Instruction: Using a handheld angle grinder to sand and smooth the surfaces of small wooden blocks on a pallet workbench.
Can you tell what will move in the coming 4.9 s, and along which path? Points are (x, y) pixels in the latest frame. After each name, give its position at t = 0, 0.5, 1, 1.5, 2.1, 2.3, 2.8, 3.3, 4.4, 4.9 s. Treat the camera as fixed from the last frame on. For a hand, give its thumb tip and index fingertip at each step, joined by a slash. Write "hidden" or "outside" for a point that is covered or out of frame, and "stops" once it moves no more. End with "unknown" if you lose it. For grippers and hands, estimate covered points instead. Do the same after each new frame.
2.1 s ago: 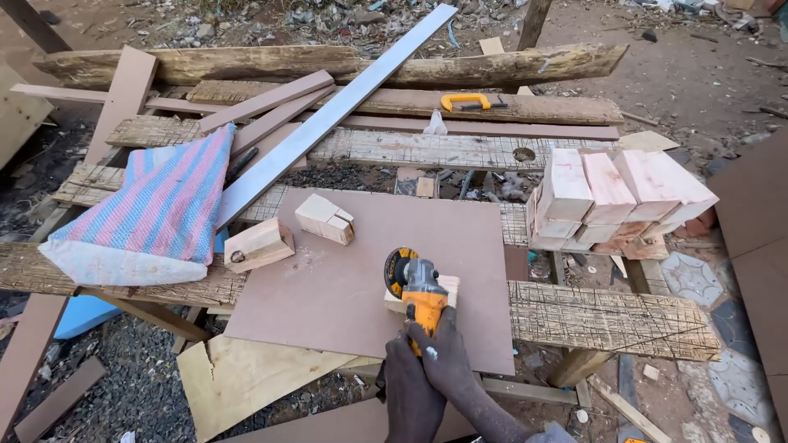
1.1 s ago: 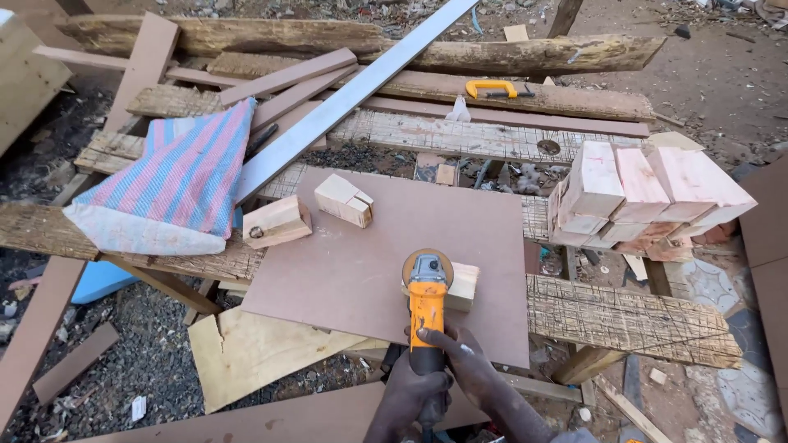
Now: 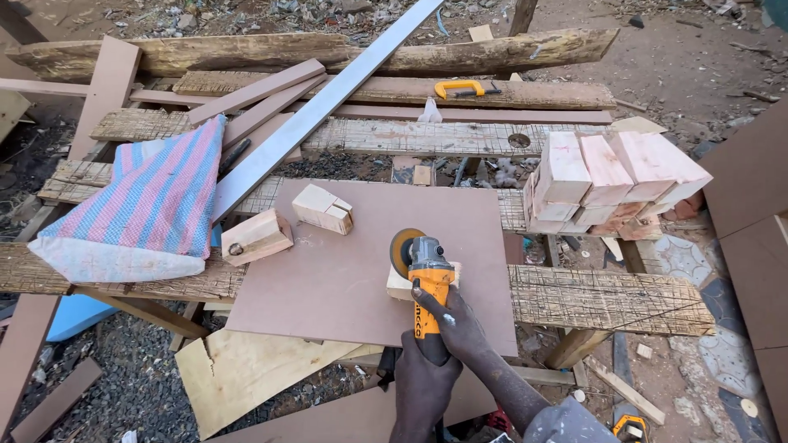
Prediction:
orange angle grinder: (430, 289) (391, 295) (389, 286) (420, 278) (446, 283) (447, 293) (451, 289) (447, 300) (400, 316) (403, 313)
small tapered wooden block: (411, 282) (411, 282) (437, 277) (449, 277) (446, 274) stops
left hand: (456, 355)/(429, 342) (413, 333)/(390, 330) (410, 311)/(386, 311) (439, 312)/(411, 308) (465, 322)/(435, 308) (466, 334)/(440, 323) (471, 326)/(441, 318) (469, 338)/(441, 332) (427, 343)/(397, 345) (430, 341)/(402, 341)
right hand: (417, 290)/(424, 282) (431, 336)/(426, 316) (448, 308)/(459, 271) stops

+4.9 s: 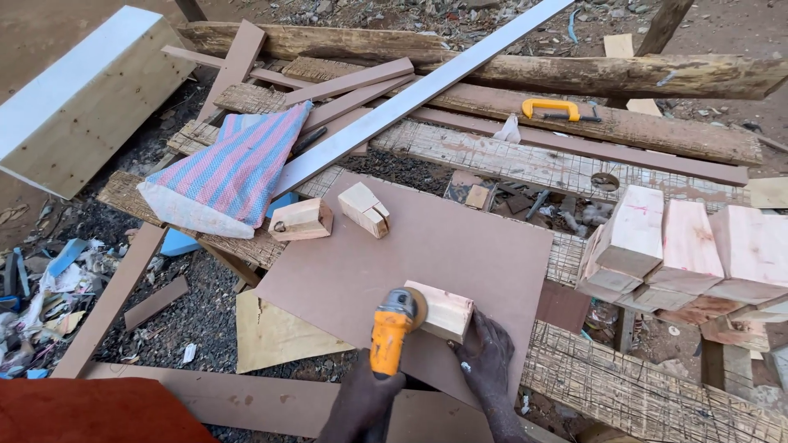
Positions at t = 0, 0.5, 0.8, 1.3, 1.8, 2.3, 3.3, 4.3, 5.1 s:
orange angle grinder: (389, 337) (427, 314) (392, 304) (410, 308) (416, 320) (413, 332) (422, 319) (373, 318) (419, 339)
left hand: (403, 376)/(382, 364) (436, 356)/(413, 339) (404, 341)/(381, 332) (422, 349)/(398, 333) (424, 363)/(405, 350) (423, 378)/(402, 364) (431, 363)/(407, 347) (383, 356)/(368, 347) (429, 384)/(404, 367)

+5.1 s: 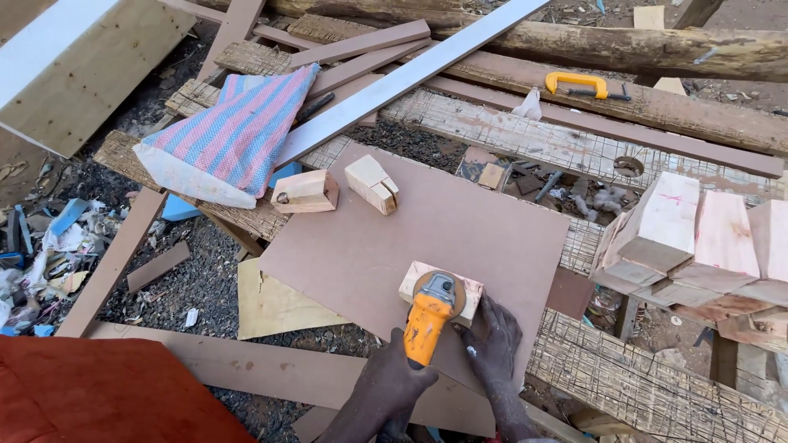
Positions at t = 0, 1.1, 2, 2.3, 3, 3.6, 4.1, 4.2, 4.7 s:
orange angle grinder: (426, 324) (405, 309) (401, 339) (384, 293) (377, 312) (375, 289) (353, 327) (364, 327) (413, 316)
small tapered wooden block: (441, 293) (448, 293) (442, 290) (444, 291) (444, 293) (440, 292) (451, 307) (451, 315) (455, 314)
left hand: (434, 372)/(409, 351) (416, 353)/(393, 341) (412, 383)/(395, 366) (395, 331)/(381, 321) (389, 355)/(373, 346) (388, 325)/(373, 317) (372, 367)/(358, 355) (380, 370)/(360, 356) (426, 361)/(399, 344)
right hand: (463, 327)/(484, 291) (459, 324)/(485, 289) (457, 322)/(487, 288) (460, 323)/(485, 288) (460, 326)/(484, 288) (458, 324)/(483, 286) (488, 315)/(483, 326) (488, 323)/(484, 354) (466, 349)/(497, 310)

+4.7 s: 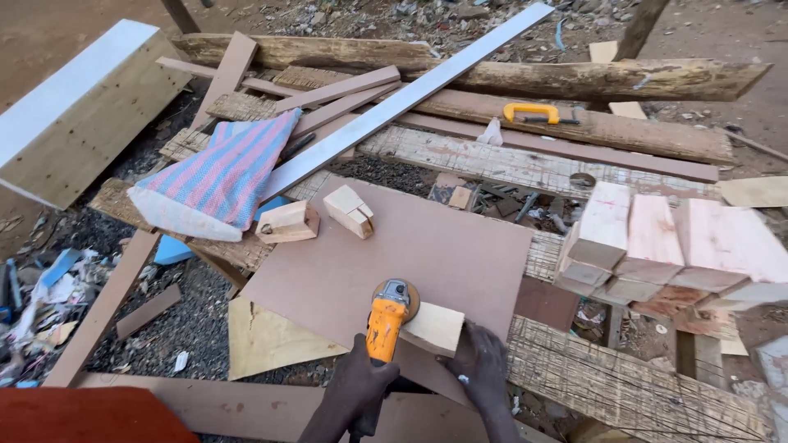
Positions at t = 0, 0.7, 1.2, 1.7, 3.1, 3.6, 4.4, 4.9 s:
orange angle grinder: (384, 326) (427, 360) (427, 352) (381, 351) (415, 338) (315, 341) (374, 338) (398, 340)
left hand: (397, 366)/(373, 354) (434, 410)/(413, 391) (438, 400)/(412, 378) (399, 388)/(373, 380) (430, 384)/(402, 361) (336, 374)/(320, 370) (390, 373)/(371, 366) (417, 379)/(395, 366)

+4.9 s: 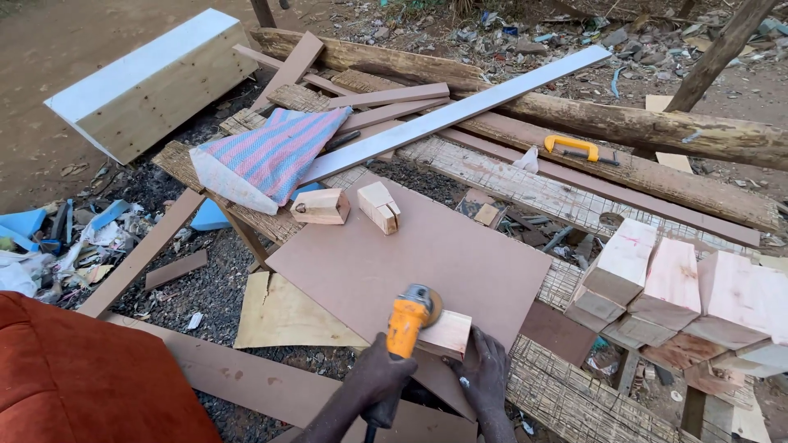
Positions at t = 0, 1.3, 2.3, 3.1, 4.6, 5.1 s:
orange angle grinder: (404, 326) (436, 336) (388, 346) (428, 373) (430, 334) (400, 345)
left hand: (415, 365)/(396, 350) (440, 382)/(420, 357) (401, 388)/(379, 374) (440, 421)/(416, 391) (442, 379)/(420, 358) (413, 387)/(397, 371)

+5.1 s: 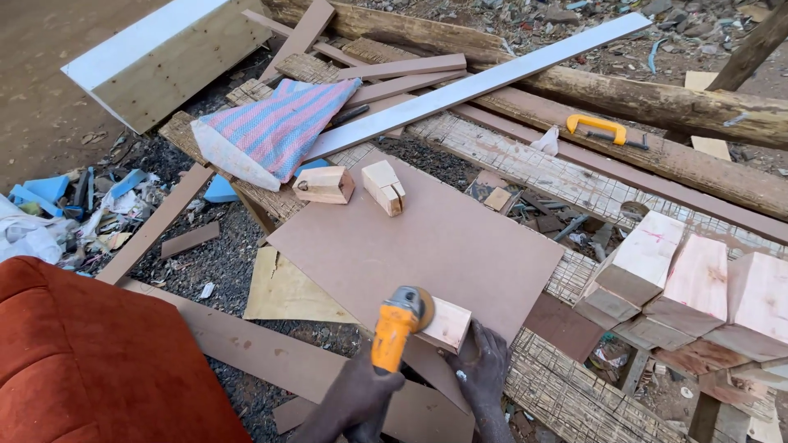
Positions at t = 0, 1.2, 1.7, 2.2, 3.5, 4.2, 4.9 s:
orange angle grinder: (392, 335) (423, 329) (404, 322) (375, 330) (416, 347) (369, 329) (390, 323)
left hand: (402, 379)/(387, 361) (425, 377)/(407, 353) (411, 366)/(393, 346) (387, 371)/(372, 357) (421, 398)/(402, 370) (383, 371)/(368, 359) (397, 369)/(385, 347)

